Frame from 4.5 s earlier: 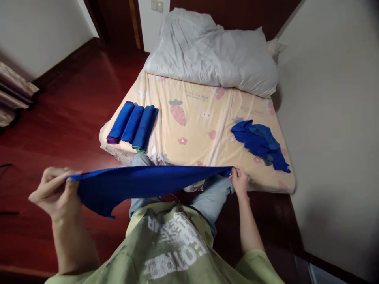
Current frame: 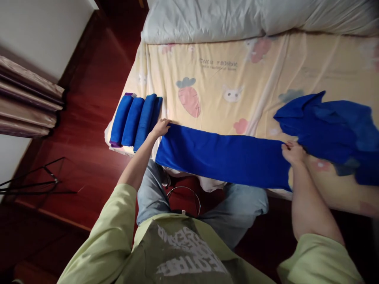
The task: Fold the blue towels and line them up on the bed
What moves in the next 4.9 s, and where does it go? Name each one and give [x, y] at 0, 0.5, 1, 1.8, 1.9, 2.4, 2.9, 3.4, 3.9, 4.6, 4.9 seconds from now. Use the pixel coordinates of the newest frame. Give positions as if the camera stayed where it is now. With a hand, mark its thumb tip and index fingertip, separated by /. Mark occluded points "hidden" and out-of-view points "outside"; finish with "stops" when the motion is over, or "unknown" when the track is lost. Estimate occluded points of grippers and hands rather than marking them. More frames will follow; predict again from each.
blue towel: [220, 156] [221, 153] [217, 145] [215, 144] stops
left hand: [169, 127]/[172, 122] [166, 115]/[166, 114] [170, 110]/[170, 105] [167, 147]/[167, 136] [167, 147]/[167, 137] [163, 161]/[167, 151] [151, 194]/[156, 192] [152, 191]/[155, 190] [152, 191]/[155, 190] [153, 191]/[156, 189] [155, 190]/[158, 187]

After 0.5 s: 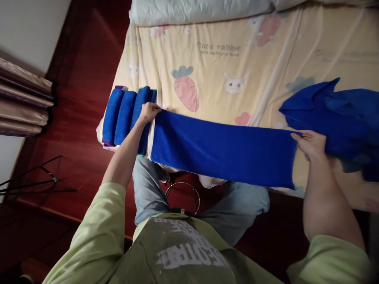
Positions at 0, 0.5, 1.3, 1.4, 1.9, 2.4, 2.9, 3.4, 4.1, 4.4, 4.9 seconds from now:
blue towel: [220, 151] [217, 142] [215, 142] [215, 142] [213, 145] [211, 146] [211, 146] [211, 146] [213, 146] stops
left hand: [161, 111]/[161, 110] [165, 105]/[165, 99] [163, 146]/[163, 134] [163, 146]/[162, 135] [159, 161]/[162, 151] [148, 196]/[153, 193] [149, 193]/[152, 191] [149, 193]/[152, 191] [149, 193]/[153, 190] [152, 191]/[155, 188] [209, 133]/[210, 133]

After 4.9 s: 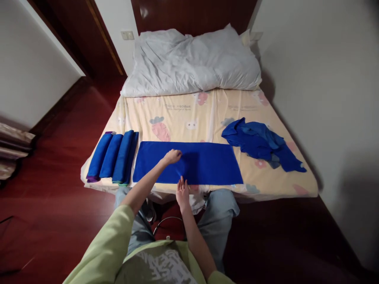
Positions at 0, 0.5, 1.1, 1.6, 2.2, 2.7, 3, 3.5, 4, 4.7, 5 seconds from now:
blue towel: [187, 163] [186, 163] [187, 163] [187, 161] [185, 149] [157, 142] [153, 158] [165, 187] [167, 155] [170, 166] [173, 165]
left hand: [180, 155]/[182, 156] [185, 146]/[185, 144] [187, 145]/[185, 148] [187, 136]/[186, 141] [159, 102]/[159, 113] [68, 80]/[82, 99] [68, 109]/[69, 127] [106, 154]/[93, 163] [130, 122]/[125, 130] [156, 186]/[152, 189] [155, 182]/[154, 186]
right hand: [185, 181]/[184, 178] [185, 182]/[184, 180] [185, 182]/[184, 179] [186, 182]/[185, 179] [225, 163]/[217, 161] [229, 93]/[230, 117] [225, 118]/[226, 134] [238, 157]/[243, 164] [211, 121]/[216, 129] [190, 184]/[198, 193] [196, 183]/[198, 186]

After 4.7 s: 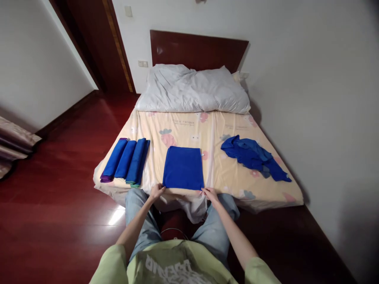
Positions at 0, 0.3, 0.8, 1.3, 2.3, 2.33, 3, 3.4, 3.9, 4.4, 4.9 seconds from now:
right hand: [199, 184]/[206, 193] [204, 185]/[205, 189] [205, 189]/[206, 192] [205, 192]/[208, 196] [200, 154]/[199, 151] [199, 152]/[199, 149] [198, 153]/[197, 153] [200, 152]/[199, 153] [197, 151]/[200, 154] [198, 145]/[198, 149] [192, 147]/[194, 142]

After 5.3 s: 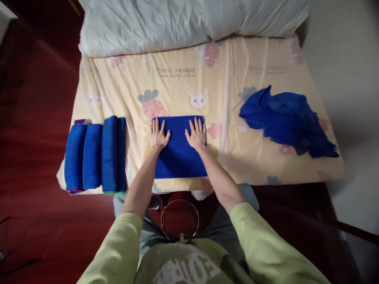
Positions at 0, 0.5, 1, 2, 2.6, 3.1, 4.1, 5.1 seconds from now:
blue towel: [180, 148] [178, 151] [178, 153] [178, 155] [178, 150] stops
left hand: [169, 130]/[163, 120] [162, 169]/[162, 157] [157, 176]/[160, 164] [153, 180]/[159, 173] [148, 176]/[154, 171] [151, 173]/[153, 171] stops
right hand: [187, 130]/[190, 120] [193, 164]/[190, 153] [201, 172]/[197, 162] [210, 178]/[200, 171] [210, 171]/[205, 168] [207, 169]/[207, 174] [206, 166]/[206, 169] [207, 165]/[209, 169]

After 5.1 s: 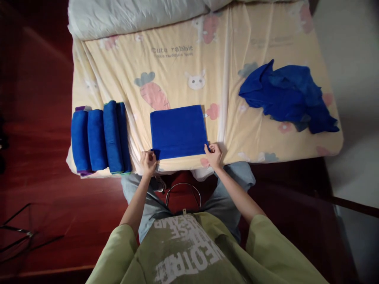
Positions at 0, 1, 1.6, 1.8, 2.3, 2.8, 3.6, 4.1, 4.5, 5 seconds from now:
left hand: [153, 153]/[154, 154] [159, 159]/[160, 151] [154, 157]/[157, 149] [153, 156]/[155, 150] [152, 153]/[153, 155] [153, 152]/[153, 157] [154, 153]/[153, 150] [154, 153]/[153, 151] [156, 155]/[159, 152] [160, 159]/[160, 150]
right hand: [206, 145]/[208, 149] [205, 155]/[201, 146] [209, 152]/[202, 143] [209, 150]/[204, 145] [207, 147]/[207, 153] [206, 146]/[209, 153] [206, 146]/[207, 152] [205, 147]/[207, 147] [207, 149]/[202, 150] [205, 156]/[200, 149]

